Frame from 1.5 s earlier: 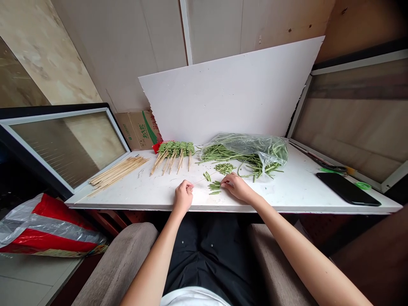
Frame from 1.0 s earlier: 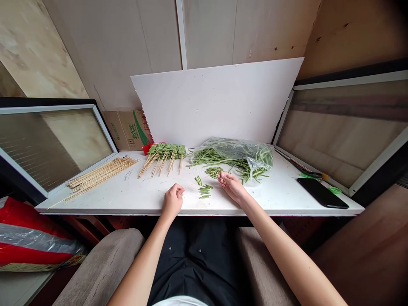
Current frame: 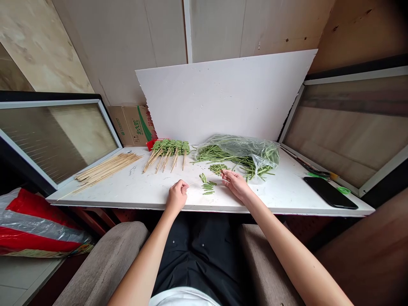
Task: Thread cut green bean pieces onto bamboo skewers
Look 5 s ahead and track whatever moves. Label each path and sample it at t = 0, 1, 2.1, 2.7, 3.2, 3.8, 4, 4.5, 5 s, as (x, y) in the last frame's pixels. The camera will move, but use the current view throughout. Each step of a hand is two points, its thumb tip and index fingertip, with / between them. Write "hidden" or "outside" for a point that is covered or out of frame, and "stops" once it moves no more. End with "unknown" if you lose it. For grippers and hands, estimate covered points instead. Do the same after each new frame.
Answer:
cut green bean piece: (222, 173) (221, 174) (218, 176) (208, 179) (203, 173) hidden hidden hidden hidden
cut green bean piece: hidden hidden hidden hidden hidden (208, 183) (211, 180) (224, 172) (224, 172)
right hand: (225, 171)/(222, 173) (222, 171)/(221, 174) (218, 173)/(218, 177) (208, 178)/(210, 183) (208, 184)/(209, 184) (208, 186)/(208, 188) (213, 179)/(212, 182) (224, 170)/(221, 173) (223, 170)/(221, 172)

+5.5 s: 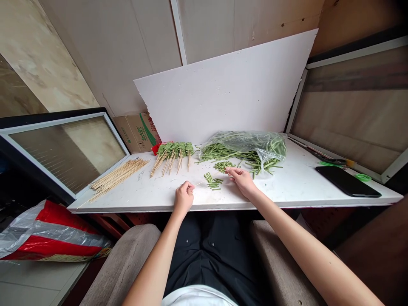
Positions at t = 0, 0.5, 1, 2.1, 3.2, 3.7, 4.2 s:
cut green bean piece: (227, 171) (227, 172) (226, 171) (225, 172) (213, 178) (212, 178) (210, 174)
right hand: (227, 168)/(225, 171) (228, 168)/(225, 171) (226, 170)/(223, 172) (225, 169)/(223, 172) (214, 176)/(215, 179) (212, 178)/(212, 179) (221, 178)/(218, 177)

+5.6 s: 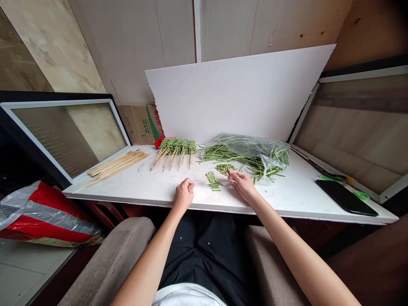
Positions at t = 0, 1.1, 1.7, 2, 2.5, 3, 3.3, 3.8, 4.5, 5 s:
cut green bean piece: (228, 173) (228, 174) (227, 174) (226, 174) (225, 175) (216, 178) (215, 176) (215, 179) (210, 172) hidden
cut green bean piece: hidden hidden hidden hidden hidden hidden hidden hidden (214, 185) (230, 164)
right hand: (231, 171)/(228, 173) (230, 171)/(228, 174) (229, 171)/(226, 176) (227, 172)/(226, 176) (224, 173)/(223, 177) (217, 178)/(217, 182) (220, 175)/(218, 180) (217, 177)/(218, 183) (213, 186)/(216, 189) (228, 163)/(229, 167)

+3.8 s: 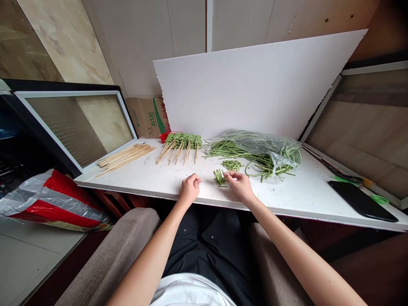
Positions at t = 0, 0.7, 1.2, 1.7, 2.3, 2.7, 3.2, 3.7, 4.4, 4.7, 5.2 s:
bamboo skewer with green bean pieces: (215, 177) (210, 170) (211, 169) (212, 169) (212, 171) stops
cut green bean piece: (222, 174) (217, 167) hidden hidden hidden hidden hidden hidden hidden hidden hidden
cut green bean piece: hidden (221, 180) (237, 160) hidden hidden hidden hidden hidden hidden hidden hidden
cut green bean piece: hidden hidden hidden hidden (226, 178) (228, 178) (232, 175) (231, 177) (232, 168) stops
right hand: (224, 173)/(225, 178) (219, 182)/(222, 185) (236, 159)/(237, 163) (236, 159)/(235, 160) (227, 179)/(226, 181) (233, 177)/(228, 179) (235, 172)/(231, 174) (231, 176)/(231, 178) (235, 166)/(233, 169) stops

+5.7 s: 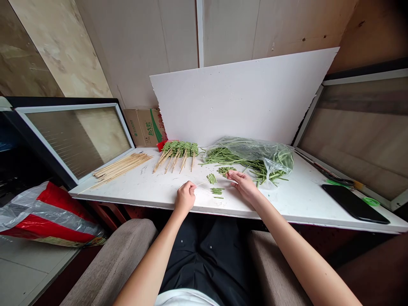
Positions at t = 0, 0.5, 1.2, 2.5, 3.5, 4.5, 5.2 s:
cut green bean piece: (228, 173) (228, 174) (228, 174) (227, 175) (217, 179) (215, 177) hidden
right hand: (230, 172)/(228, 175) (230, 172)/(227, 174) (230, 172)/(228, 174) (227, 173)/(225, 174) (218, 178)/(219, 181) (224, 180)/(224, 180) (232, 172)/(231, 179)

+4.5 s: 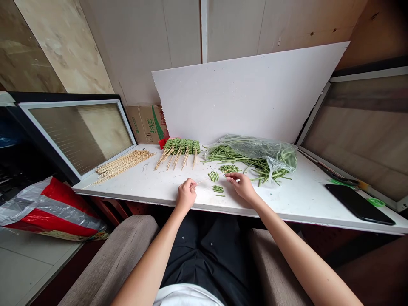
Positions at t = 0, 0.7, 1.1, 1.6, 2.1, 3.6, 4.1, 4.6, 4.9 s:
right hand: (226, 178)/(226, 178) (234, 170)/(233, 177) (233, 171)/(235, 178) (233, 171)/(233, 177) (233, 171)/(232, 173) (230, 172)/(231, 176) stops

